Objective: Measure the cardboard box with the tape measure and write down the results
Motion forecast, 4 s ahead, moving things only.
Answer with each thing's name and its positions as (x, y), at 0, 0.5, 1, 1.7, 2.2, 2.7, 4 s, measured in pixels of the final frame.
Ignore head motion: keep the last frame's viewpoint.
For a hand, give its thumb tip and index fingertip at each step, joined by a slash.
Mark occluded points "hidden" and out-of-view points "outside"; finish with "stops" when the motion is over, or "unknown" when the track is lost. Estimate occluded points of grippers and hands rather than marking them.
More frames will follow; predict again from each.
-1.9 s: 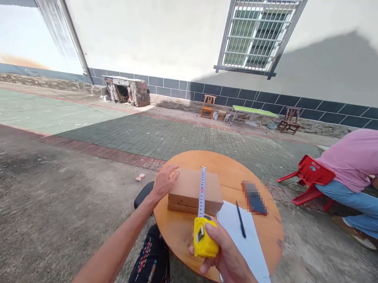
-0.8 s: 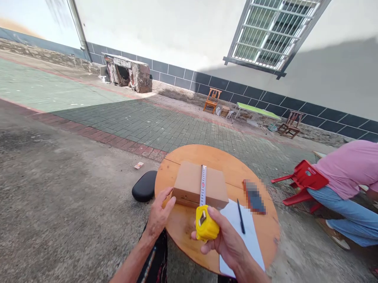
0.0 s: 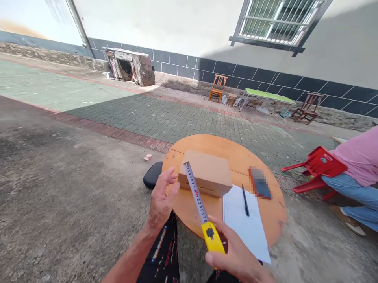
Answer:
yellow tape measure: (213, 239) (217, 258) (219, 230) (208, 165) (205, 162) stops
brown cardboard box: (206, 173) (206, 173) (206, 173) (206, 173) (203, 174) (196, 167) (196, 167)
black pen: (245, 200) (245, 200) (245, 200) (245, 200) (245, 200) (245, 200) (274, 207)
left hand: (176, 183)/(173, 169) (186, 190)/(181, 186) (190, 226)/(192, 224) (175, 221)/(180, 213) (179, 186)/(174, 169) (199, 243)/(206, 235) (239, 217)/(246, 215)
right hand: (207, 258)/(203, 221) outside/(208, 232) (215, 250)/(215, 207) (215, 169)/(218, 160) (221, 181)/(221, 174) (259, 210)/(252, 207) (263, 200)/(257, 197)

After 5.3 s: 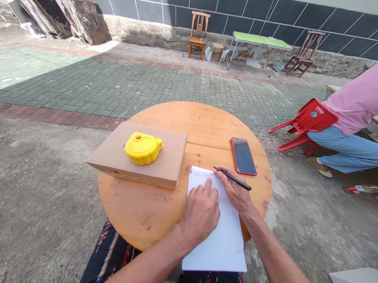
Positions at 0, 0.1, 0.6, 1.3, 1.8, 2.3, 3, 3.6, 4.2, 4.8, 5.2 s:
black pen: (233, 178) (234, 175) (235, 186) (230, 185) (231, 184) (230, 185) (229, 184) (231, 184) (230, 184) (230, 184) (236, 186)
right hand: (220, 172)/(217, 169) (220, 169)/(217, 168) (220, 179)/(217, 178) (217, 179)/(214, 179) (217, 179)/(213, 179) (217, 178)/(213, 178) (216, 179)/(213, 180) (218, 178)/(215, 178) (217, 178)/(214, 180) (218, 178)/(214, 179) (222, 179)/(217, 179)

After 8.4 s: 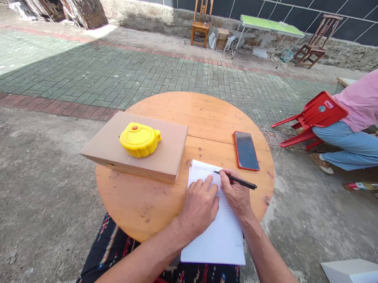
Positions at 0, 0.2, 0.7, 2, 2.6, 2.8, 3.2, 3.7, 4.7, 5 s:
black pen: (236, 179) (236, 180) (238, 180) (241, 180) (239, 180) (239, 179) (239, 179) (240, 180) (229, 188) (233, 179)
left hand: (214, 197)/(216, 194) (215, 197)/(216, 194) (215, 197)/(216, 194) (215, 197)/(216, 193) (215, 197)/(216, 194) (215, 197)/(216, 194) (215, 197)/(216, 193) (215, 197)/(216, 193) (216, 203)/(215, 194) (215, 205)/(213, 199)
right hand: (222, 172)/(219, 173) (222, 173)/(219, 175) (225, 174)/(221, 175) (227, 172)/(224, 174) (226, 171)/(223, 174) (225, 172)/(223, 173) (225, 171)/(222, 174) (226, 172)/(224, 174) (238, 188)/(223, 176) (238, 190)/(230, 178)

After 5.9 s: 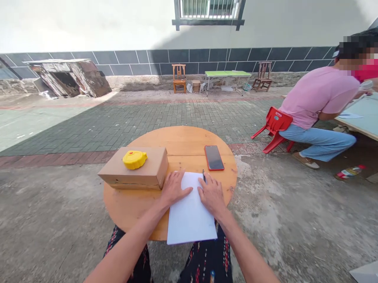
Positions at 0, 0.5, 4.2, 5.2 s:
left hand: (190, 188)/(185, 171) (188, 188)/(182, 172) outside/(116, 259) outside/(121, 253)
right hand: (200, 187)/(199, 180) (199, 186)/(200, 177) outside (130, 172)/(134, 157)

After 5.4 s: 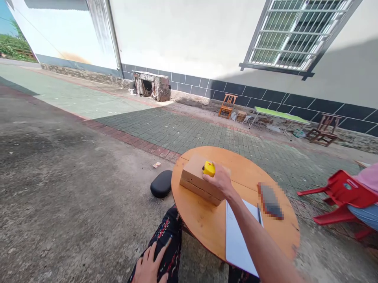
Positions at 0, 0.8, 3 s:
yellow tape measure: (209, 169) (240, 181) hidden
brown cardboard box: (202, 180) (207, 180) (203, 191)
right hand: (205, 175)/(211, 163) (238, 177)/(237, 177) unknown

